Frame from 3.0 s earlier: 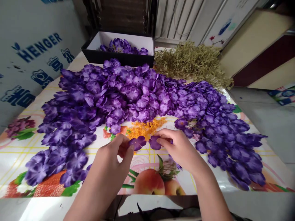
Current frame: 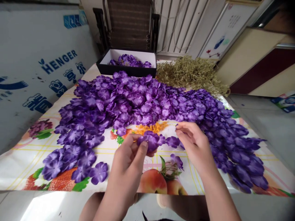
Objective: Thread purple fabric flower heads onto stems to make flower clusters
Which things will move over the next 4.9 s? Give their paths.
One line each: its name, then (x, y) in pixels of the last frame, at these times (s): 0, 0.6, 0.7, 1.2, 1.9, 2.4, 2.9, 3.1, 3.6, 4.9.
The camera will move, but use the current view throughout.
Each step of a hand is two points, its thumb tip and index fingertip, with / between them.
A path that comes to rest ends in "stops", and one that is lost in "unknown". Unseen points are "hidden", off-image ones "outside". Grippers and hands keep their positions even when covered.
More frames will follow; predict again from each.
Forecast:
purple fabric flower head: (149, 141) (142, 137) (142, 137) (147, 139) (165, 141) (166, 139) (162, 138) (165, 143) hidden hidden
purple fabric flower head: (149, 141) (142, 137) (142, 137) (147, 139) (165, 141) (166, 139) (162, 138) (165, 143) hidden hidden
small orange flower center: hidden hidden hidden (169, 130) (170, 149) (170, 141) (166, 143) hidden hidden hidden
left hand: (149, 140)/(148, 144) (143, 137)/(141, 139) (142, 137)/(139, 140) (144, 138)/(143, 140) (164, 143)/(165, 146) (167, 142)/(168, 145) (163, 145)/(165, 146) (164, 149)/(166, 148) (154, 147)/(157, 153) (160, 144)/(160, 142)
right hand: (175, 132)/(175, 129) (165, 130)/(163, 132) (166, 129)/(166, 133) (171, 128)/(168, 129) (169, 146)/(171, 148) (169, 140)/(170, 143) (166, 140)/(168, 142) (167, 141)/(166, 130) (186, 129)/(186, 123) (187, 131)/(187, 131)

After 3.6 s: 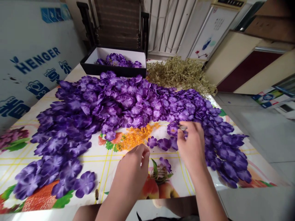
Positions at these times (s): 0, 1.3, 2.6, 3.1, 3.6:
purple fabric flower head: (152, 142) (154, 147) (153, 141) (164, 140) (163, 140)
purple fabric flower head: hidden (176, 132) outside (165, 137) (163, 139)
left hand: (145, 152)/(149, 158) (152, 147)/(151, 146) (152, 143)/(154, 142) (164, 148)/(162, 144) (157, 143)/(161, 140)
right hand: (177, 131)/(177, 124) (178, 134)/(178, 133) (238, 161)/(213, 165) (167, 139)/(165, 141) (168, 136)/(165, 146)

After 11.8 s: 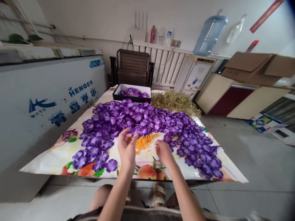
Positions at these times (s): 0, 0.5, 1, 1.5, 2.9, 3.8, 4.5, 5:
purple fabric flower head: (133, 132) (140, 129) (170, 142) (171, 145) (169, 141) (168, 140) (178, 149) (177, 151)
purple fabric flower head: (133, 132) (140, 129) (170, 142) (171, 145) (169, 141) (168, 140) (178, 149) (177, 151)
small orange flower center: hidden hidden (181, 151) (175, 152) (172, 148) (169, 148) hidden hidden
left hand: (137, 131)/(130, 127) (144, 130)/(136, 126) (169, 145)/(162, 139) (172, 149)/(167, 140) (170, 144)/(165, 133) (168, 143)/(162, 131) (145, 141)/(145, 143) (154, 157)/(156, 159)
right hand: (151, 143)/(152, 142) (153, 147)/(153, 150) (181, 152)/(180, 148) (175, 150)/(177, 151) (174, 145)/(173, 146) (173, 146)/(170, 147) (177, 150)/(175, 152) (165, 142)/(162, 142)

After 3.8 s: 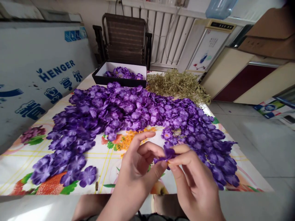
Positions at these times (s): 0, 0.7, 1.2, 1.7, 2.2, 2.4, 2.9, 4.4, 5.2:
purple fabric flower head: (166, 155) (181, 153) (178, 155) (176, 157) stops
purple fabric flower head: (166, 155) (181, 153) (178, 155) (176, 157) stops
small orange flower center: (167, 163) hidden hidden (177, 157) stops
purple fabric flower head: hidden hidden hidden hidden hidden (186, 152) (186, 148) (167, 160) (156, 149)
left hand: (167, 159)/(156, 136) (133, 145)/(133, 147) (147, 165)/(150, 167) (149, 157)/(149, 156) (153, 159)/(152, 160) (155, 156)/(156, 160) (161, 149)/(162, 156) (160, 158)/(158, 175) (149, 145)/(150, 152)
right hand: (175, 163)/(171, 168) (179, 154)/(176, 155) (162, 147)/(157, 146) unknown

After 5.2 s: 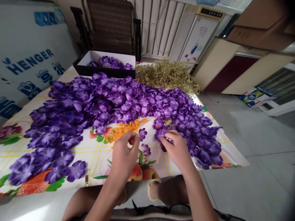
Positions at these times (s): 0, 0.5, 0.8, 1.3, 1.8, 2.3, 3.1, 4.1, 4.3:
purple fabric flower head: (161, 134) (158, 126) (158, 127) (153, 126) (145, 127) (149, 139) (150, 139) (150, 132) (150, 132)
purple fabric flower head: hidden hidden (161, 123) (160, 117) (161, 116) (150, 136) (151, 137) (150, 131) (151, 131)
left hand: (138, 135)/(139, 142) (138, 133)/(139, 140) (142, 133)/(145, 127) (146, 135)/(152, 119) (142, 125)/(143, 128) (149, 137)/(150, 138) (152, 142)/(151, 145) (150, 133)/(151, 135) (150, 134)/(151, 134)
right hand: (161, 137)/(162, 143) (160, 133)/(158, 138) (164, 125)/(166, 137) (162, 118)/(162, 120) (161, 118)/(158, 122) (151, 144)/(153, 149) (153, 143)/(163, 149) (153, 130)/(157, 126) (154, 131)/(157, 125)

